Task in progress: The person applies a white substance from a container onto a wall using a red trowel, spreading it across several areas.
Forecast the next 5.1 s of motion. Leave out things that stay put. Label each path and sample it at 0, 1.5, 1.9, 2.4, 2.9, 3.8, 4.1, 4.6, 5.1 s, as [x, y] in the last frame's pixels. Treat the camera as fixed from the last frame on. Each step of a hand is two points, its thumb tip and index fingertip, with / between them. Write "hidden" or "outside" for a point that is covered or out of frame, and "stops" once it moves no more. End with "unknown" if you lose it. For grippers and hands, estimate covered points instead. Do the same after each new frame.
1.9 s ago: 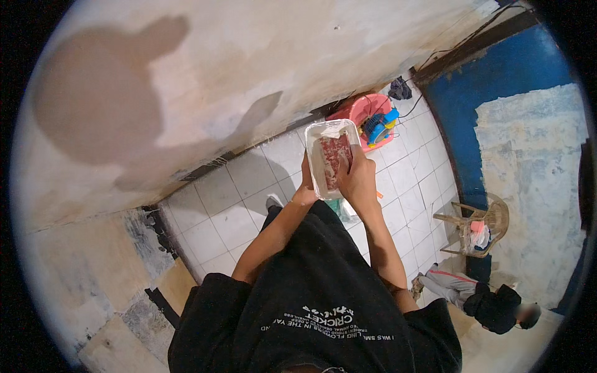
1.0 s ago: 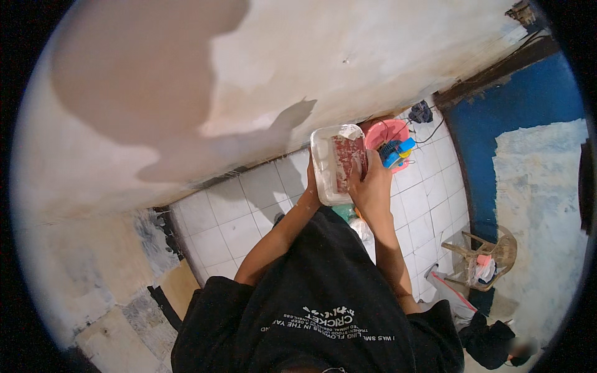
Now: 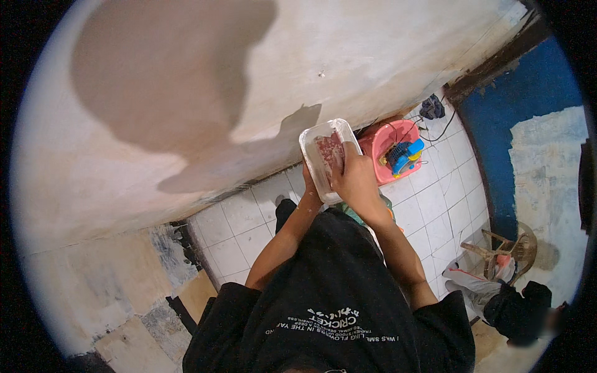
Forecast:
white rectangular plastic container: [329, 159] [328, 157] [329, 161] [337, 161] [338, 165] [335, 150] [309, 165] [297, 175] [283, 175]
red trowel: [331, 155] [329, 153] [349, 147] [336, 158] [364, 163] [397, 123] [445, 39] [443, 39] [429, 47]
left hand: [303, 151]/[321, 138] [301, 156]/[320, 139] [306, 153]/[326, 139] [314, 156]/[331, 140] [328, 157]/[349, 149] [319, 141]/[342, 136] [292, 155]/[318, 149] [284, 168]/[307, 159] [270, 170]/[294, 163]
right hand: [335, 164]/[341, 152] [332, 162]/[337, 150] [356, 151]/[360, 146] [345, 163]/[351, 155] [379, 161]/[374, 153] [410, 139]/[407, 129] [434, 41]/[435, 41] [432, 52]/[436, 49] [420, 61]/[423, 58]

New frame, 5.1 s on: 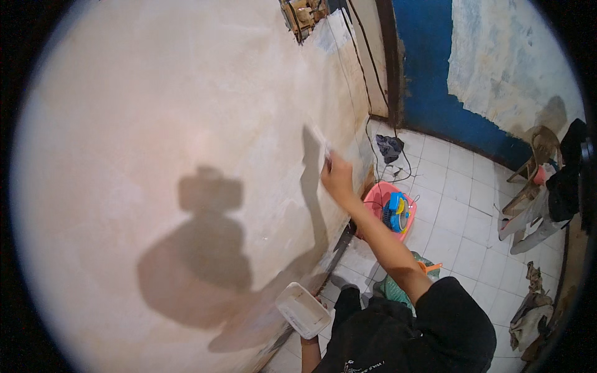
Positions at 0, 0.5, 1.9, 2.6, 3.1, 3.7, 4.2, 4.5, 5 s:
white rectangular plastic container: [303, 310] [302, 309] [303, 302] [302, 299] [311, 286] [308, 290] [303, 293] [305, 290] [305, 284]
red trowel: [323, 145] [324, 181] [345, 86] [354, 94] [360, 124] [347, 110] [338, 86] [338, 71] [338, 75]
left hand: [291, 311]/[306, 296] [287, 308]/[305, 295] [288, 290]/[311, 280] [293, 291]/[318, 282] [295, 281]/[326, 274] [293, 285]/[321, 280] [291, 284]/[318, 279] [290, 283]/[316, 277] [288, 282]/[315, 271]
right hand: [326, 163]/[326, 159] [329, 193]/[326, 185] [346, 101]/[343, 96] [352, 109]/[350, 102] [364, 138]/[361, 127] [349, 124]/[345, 113] [347, 101]/[344, 96] [342, 88]/[336, 77] [345, 96]/[340, 85]

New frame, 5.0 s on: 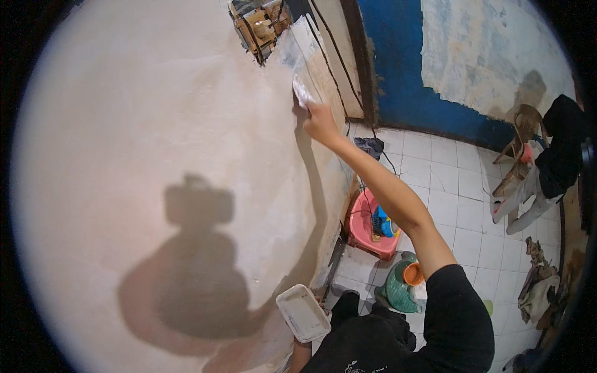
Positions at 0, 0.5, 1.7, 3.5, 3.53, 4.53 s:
white rectangular plastic container: [303, 313] [303, 317] [306, 322] [305, 361] [305, 360] [305, 365]
red trowel: [302, 92] [298, 105] [302, 190] [290, 226] [286, 230] [339, 169]
left hand: [286, 314]/[311, 298] [289, 314]/[314, 301] [287, 325]/[312, 307] [293, 364]/[301, 347] stops
right hand: [312, 115]/[305, 103] [311, 124]/[305, 116] [321, 197]/[316, 190] [298, 252]/[293, 242] [296, 259]/[291, 250] [333, 189]/[333, 184]

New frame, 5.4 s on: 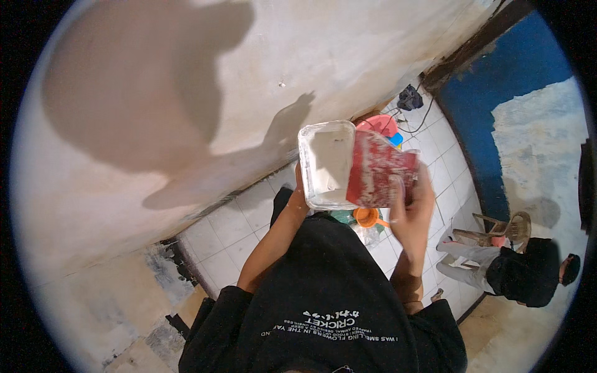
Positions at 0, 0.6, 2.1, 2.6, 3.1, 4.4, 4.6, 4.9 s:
white rectangular plastic container: [328, 165] [334, 172] [322, 175] [324, 176] [299, 216] [286, 233] stops
red trowel: [378, 171] [337, 172] [343, 190] [375, 143] [344, 145] [376, 144] [410, 113] [352, 155]
left hand: [307, 151]/[333, 146] [307, 158]/[334, 147] [304, 161]/[330, 162] [309, 165]/[332, 167] [294, 203]/[315, 207] [277, 220]/[302, 220] stops
right hand: [397, 177]/[402, 159] [347, 174]/[350, 160] [350, 197]/[350, 190] [382, 156]/[379, 153] [346, 158]/[349, 150] [370, 157]/[374, 147] [399, 125]/[401, 117] [354, 165]/[357, 156]

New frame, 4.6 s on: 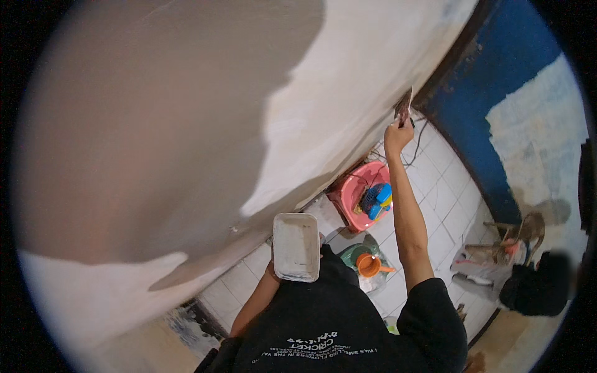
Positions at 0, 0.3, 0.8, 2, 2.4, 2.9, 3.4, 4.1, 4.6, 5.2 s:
white rectangular plastic container: [297, 247] [295, 246] [292, 253] [280, 298] [277, 292] [280, 266] [284, 263] [286, 263] [289, 258] [290, 264]
red trowel: [405, 106] [356, 157] [376, 132] [371, 175] [388, 166] [382, 126] [387, 145] [384, 143] [414, 95] [393, 127]
left hand: [283, 230]/[310, 228] [280, 229]/[308, 227] [276, 239]/[303, 235] [267, 292]/[287, 277] [262, 287]/[281, 270] [264, 265]/[281, 243] [269, 264]/[278, 240] [273, 266]/[279, 241] [274, 260]/[282, 235] [273, 268]/[283, 242]
right hand: [396, 120]/[397, 113] [358, 167]/[360, 157] [372, 145]/[373, 135] [380, 181]/[376, 174] [399, 164]/[394, 160] [388, 119]/[384, 115] [392, 138]/[385, 136] [387, 139]/[382, 135] [427, 88]/[419, 85] [397, 120]/[390, 119]

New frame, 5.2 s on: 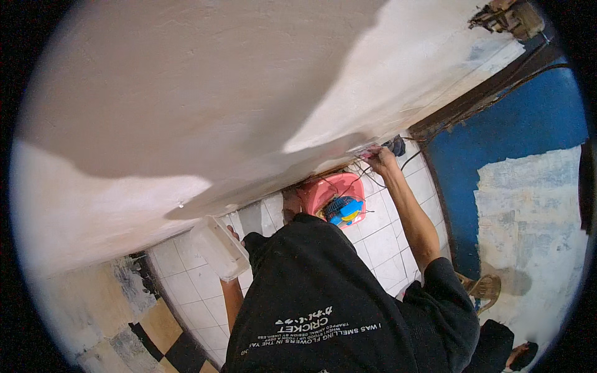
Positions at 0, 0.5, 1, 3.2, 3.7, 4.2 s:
red trowel: [368, 152] [404, 137] [393, 129] [344, 160] [350, 166] [295, 178]
right hand: [375, 147]/[368, 143] [420, 143]/[415, 135] [384, 143]/[384, 137] [334, 172]/[337, 162] [342, 171]/[341, 169] [288, 191]/[287, 189]

